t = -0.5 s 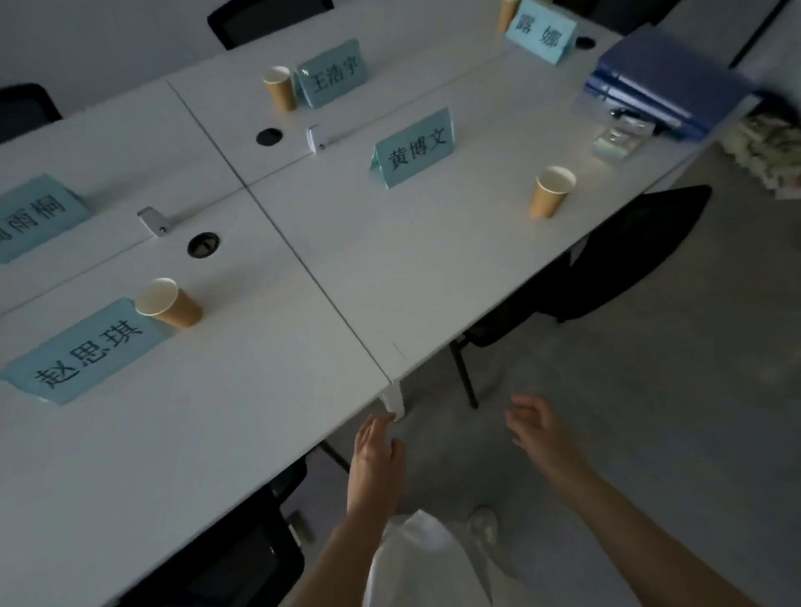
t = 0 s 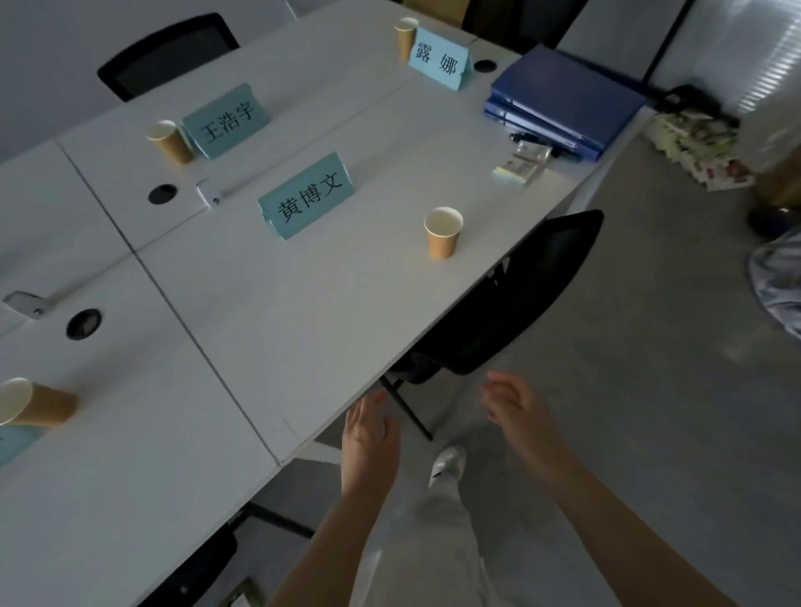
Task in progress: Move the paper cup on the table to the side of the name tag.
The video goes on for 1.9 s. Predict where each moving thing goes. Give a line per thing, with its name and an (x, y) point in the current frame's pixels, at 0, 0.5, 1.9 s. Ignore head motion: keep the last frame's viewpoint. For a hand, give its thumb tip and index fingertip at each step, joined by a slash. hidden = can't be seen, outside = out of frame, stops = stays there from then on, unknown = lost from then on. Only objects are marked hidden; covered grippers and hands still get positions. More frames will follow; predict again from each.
brown paper cup: (443, 233) (443, 233) (385, 156)
left hand: (386, 418)/(386, 395) (393, 294)/(388, 277) (376, 233)/(350, 230)
right hand: (481, 391)/(484, 377) (471, 254)/(475, 240) (384, 168)/(383, 144)

